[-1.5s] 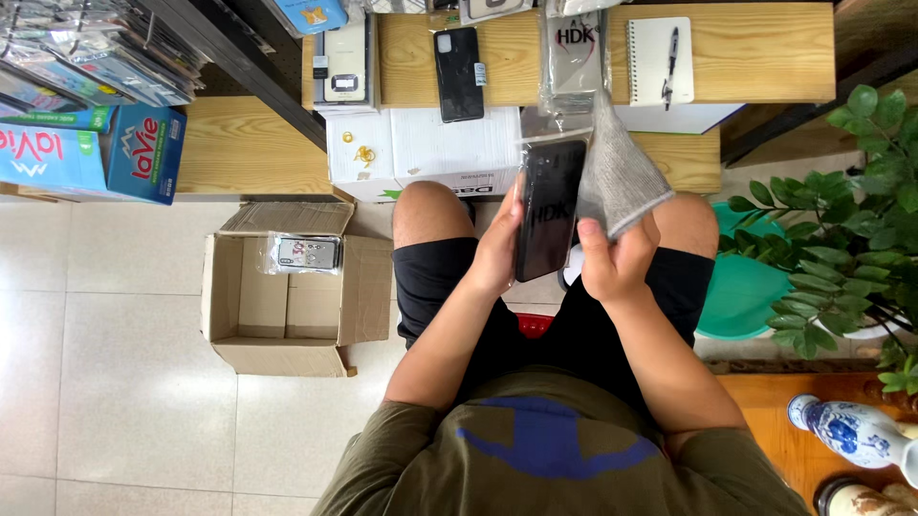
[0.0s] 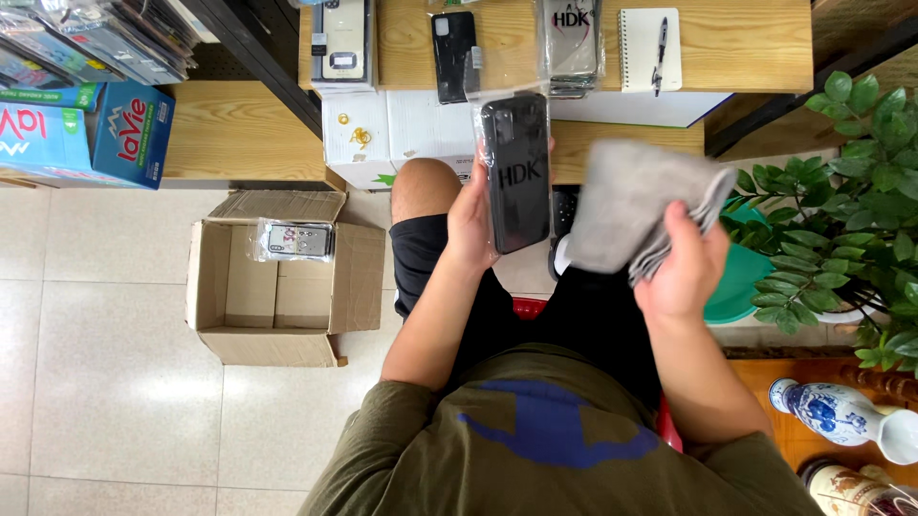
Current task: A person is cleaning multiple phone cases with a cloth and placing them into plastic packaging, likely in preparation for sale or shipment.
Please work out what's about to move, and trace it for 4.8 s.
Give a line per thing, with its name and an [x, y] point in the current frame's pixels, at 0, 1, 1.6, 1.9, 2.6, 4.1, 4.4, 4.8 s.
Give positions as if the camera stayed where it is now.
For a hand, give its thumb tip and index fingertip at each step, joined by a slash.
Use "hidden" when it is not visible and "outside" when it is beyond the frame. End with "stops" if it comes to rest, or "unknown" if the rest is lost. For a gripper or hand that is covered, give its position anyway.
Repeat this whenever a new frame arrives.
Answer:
black phone case in clear HDK plastic bag: [518, 172] [530, 164] [535, 174] [542, 267] [533, 188] [536, 245] [538, 171] [523, 187]
grey cleaning cloth: [643, 208] [507, 217] [511, 255] [542, 200] [557, 208] [558, 157] [538, 219] [519, 273]
left hand: [485, 167]/[501, 120] [463, 219]/[529, 178] [474, 210]/[522, 155] [517, 243]/[530, 214] [510, 217]/[515, 157] [515, 219]/[555, 194] [434, 190]/[523, 167] [467, 188]/[504, 133]
right hand: [671, 213]/[678, 202] [499, 224]/[522, 159] [511, 265]/[521, 213] [533, 207]/[551, 134] [559, 217]/[587, 159] [538, 197]/[535, 171] [508, 283]/[483, 243] [510, 316]/[489, 298]

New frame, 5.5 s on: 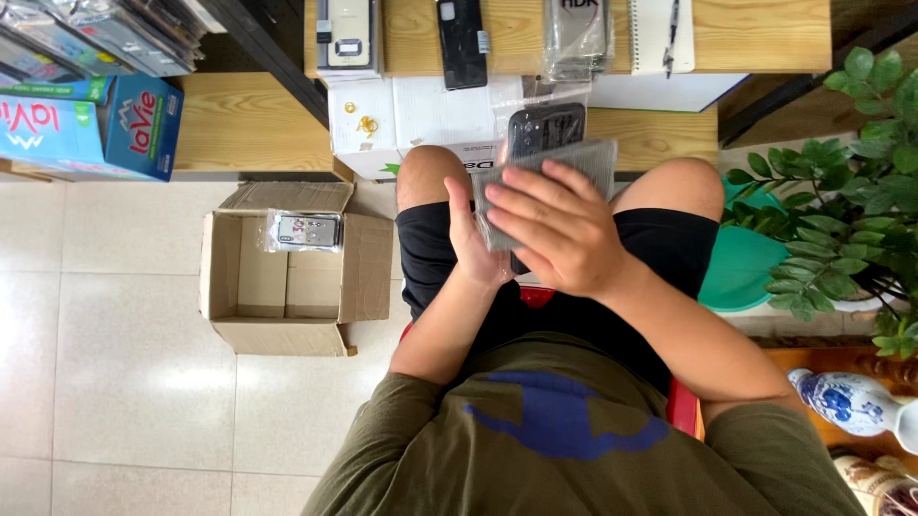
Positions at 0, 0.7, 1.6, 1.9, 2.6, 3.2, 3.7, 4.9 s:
black phone case in clear HDK plastic bag: [545, 129] [541, 188] [547, 207] [581, 265] [582, 270] [553, 314] [581, 277] [571, 254]
grey cleaning cloth: [542, 183] [600, 243] [598, 231] [638, 208] [613, 197] [551, 231] [637, 171] [564, 194]
left hand: [436, 182]/[515, 155] [512, 207]/[524, 127] [531, 203]/[540, 148] [579, 242]/[596, 181] [575, 275]/[590, 210] [564, 270]/[586, 231] [579, 272]/[603, 181] [568, 264]/[599, 242]
right hand: [511, 244]/[484, 215] [629, 249]/[619, 224] [610, 225]/[619, 211] [649, 214]/[651, 200] [626, 214]/[615, 173] [539, 254]/[520, 227] [650, 175]/[655, 162] [567, 210]/[559, 172]

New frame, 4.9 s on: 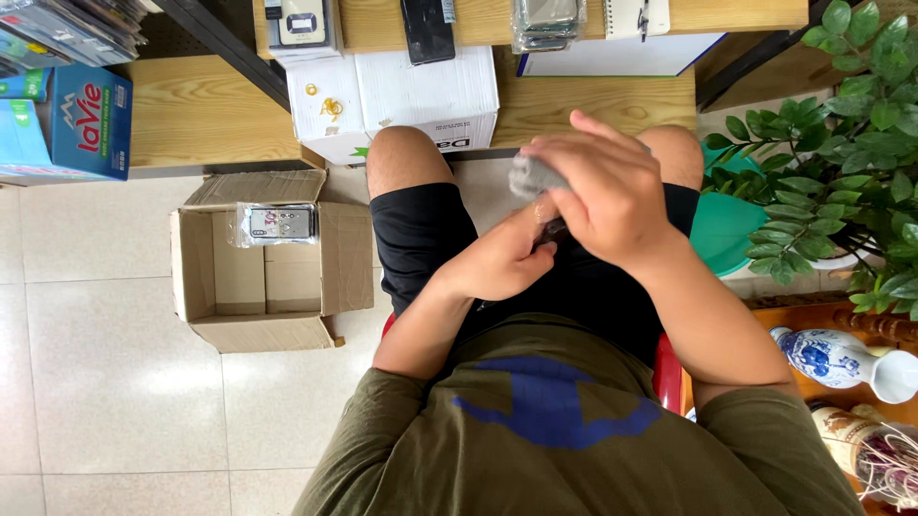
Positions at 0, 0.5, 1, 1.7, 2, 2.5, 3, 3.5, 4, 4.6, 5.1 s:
black phone case in clear HDK plastic bag: [551, 234] [523, 233] [546, 254] [556, 255] [524, 216] [533, 183] [521, 235] [508, 160] [498, 161] [505, 161] [531, 191]
grey cleaning cloth: [539, 175] [523, 182] [659, 139] [596, 144] [585, 189] [580, 189] [533, 144] [516, 222] [564, 214] [507, 246] [542, 109]
left hand: [549, 244]/[579, 220] [535, 243]/[560, 218] [538, 246]/[554, 151] [554, 253]/[572, 164] [516, 193]/[502, 117] [492, 152]/[523, 125] [495, 179]/[526, 160] [451, 149]/[524, 134] [445, 154]/[493, 133] [432, 153]/[531, 142] [493, 183]/[512, 125]
right hand: [543, 193]/[532, 150] [526, 201]/[514, 161] [683, 116]/[678, 92] [590, 134]/[591, 115] [608, 151]/[596, 140] [602, 148]/[588, 143] [505, 193]/[490, 137] [483, 271]/[457, 235] [591, 198]/[571, 174] [506, 288]/[472, 250] [551, 131]/[547, 88]

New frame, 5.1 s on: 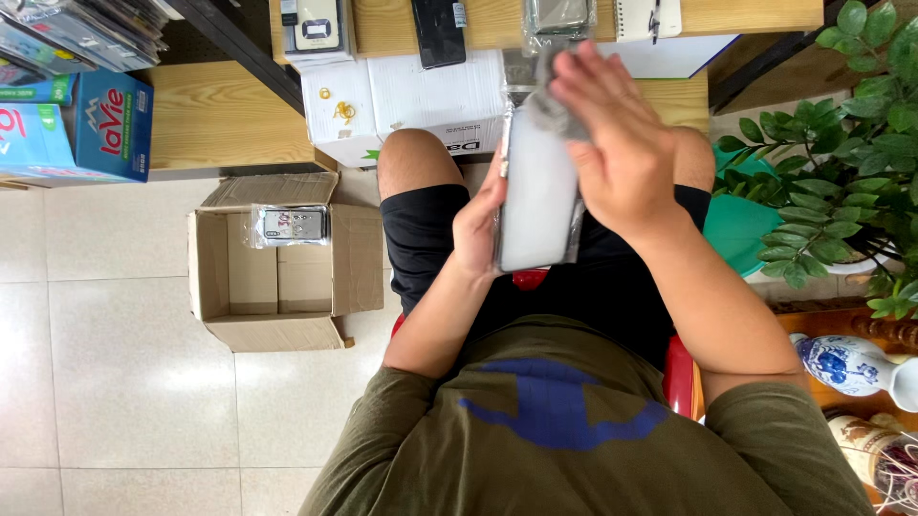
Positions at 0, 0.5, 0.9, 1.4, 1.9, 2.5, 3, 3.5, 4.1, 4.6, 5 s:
black phone case in clear HDK plastic bag: [541, 186] [496, 159] [539, 192] [513, 158] [541, 214] [551, 206] [548, 258] [550, 248] [551, 236] [538, 269] [555, 236]
grey cleaning cloth: [552, 103] [542, 208] [586, 112] [523, 242] [540, 141] [616, 162] [555, 187] [535, 225] [584, 155] [529, 198] [606, 160]
left hand: [503, 179]/[523, 121] [458, 149]/[508, 103] [497, 192]/[515, 137] [451, 137]/[492, 93] [498, 182]/[576, 159] [547, 205]/[562, 127] [547, 238]/[569, 164] [547, 242]/[555, 237] [525, 245]/[564, 152] [528, 242]/[551, 215] [531, 241]/[562, 132]
right hand: [562, 125]/[557, 82] [546, 224]/[540, 199] [593, 123]/[594, 85] [496, 267]/[469, 260] [543, 135]/[518, 120] [634, 155]/[653, 116] [573, 206]/[554, 160] [545, 246]/[508, 208] [611, 154]/[590, 130] [534, 195]/[518, 176] [627, 155]/[641, 117]

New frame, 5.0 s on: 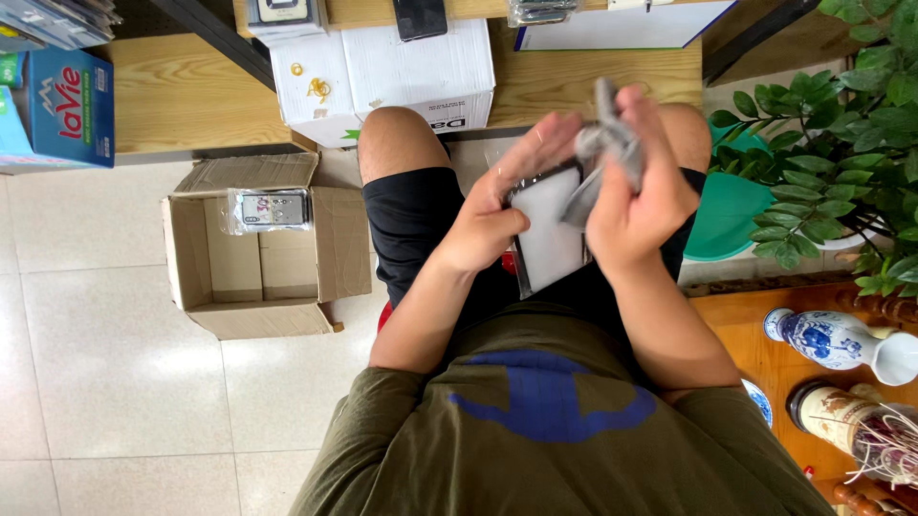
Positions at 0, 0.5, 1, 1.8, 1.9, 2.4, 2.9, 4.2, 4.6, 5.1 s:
black phone case in clear HDK plastic bag: [548, 229] [539, 234] [521, 265] [531, 236] [528, 230] [536, 229] [495, 198] [531, 248] [513, 270] [519, 254]
grey cleaning cloth: [602, 151] [588, 140] [512, 207] [564, 168] [577, 153] [563, 142] [582, 182] [518, 165] [509, 201] [508, 206]
left hand: [524, 234]/[556, 120] [510, 240]/[559, 137] [520, 223]/[550, 147] [513, 234]/[554, 154] [512, 229]/[554, 140] [521, 227]/[558, 142] [458, 150]/[453, 78] [536, 202]/[545, 169] [543, 212]/[559, 189] [533, 223]/[551, 212]
right hand: [625, 145]/[641, 104] [601, 122]/[595, 96] [507, 207]/[493, 190] [590, 168]/[567, 148] [598, 142]/[587, 117] [581, 132]/[565, 110] [599, 154]/[589, 135] [508, 192]/[498, 138] [488, 222]/[471, 184] [495, 236]/[483, 184]

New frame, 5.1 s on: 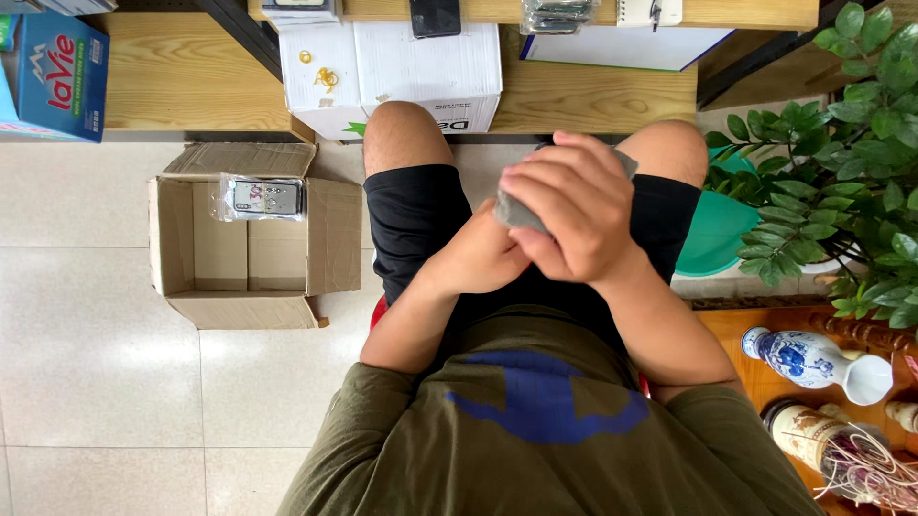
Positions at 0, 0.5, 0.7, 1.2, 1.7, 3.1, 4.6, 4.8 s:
black phone case in clear HDK plastic bag: [525, 255] [534, 236] [531, 264] [518, 212] [520, 178] [503, 159] [502, 179] [486, 165]
grey cleaning cloth: [524, 204] [593, 149] [517, 178] [584, 185] [569, 172] [526, 234] [540, 139] [517, 202]
left hand: [538, 226]/[557, 216] [536, 202]/[545, 120] [540, 211]/[530, 214] [500, 163]/[487, 83] [482, 136]/[521, 121] [466, 150]/[502, 74] [479, 176]/[490, 110] [460, 168]/[456, 101]
right hand: [510, 232]/[500, 182] [606, 186]/[615, 127] [504, 204]/[491, 163] [603, 142]/[581, 145] [581, 130]/[566, 117] [552, 258]/[527, 228] [535, 141]/[540, 116] [518, 208]/[506, 187]

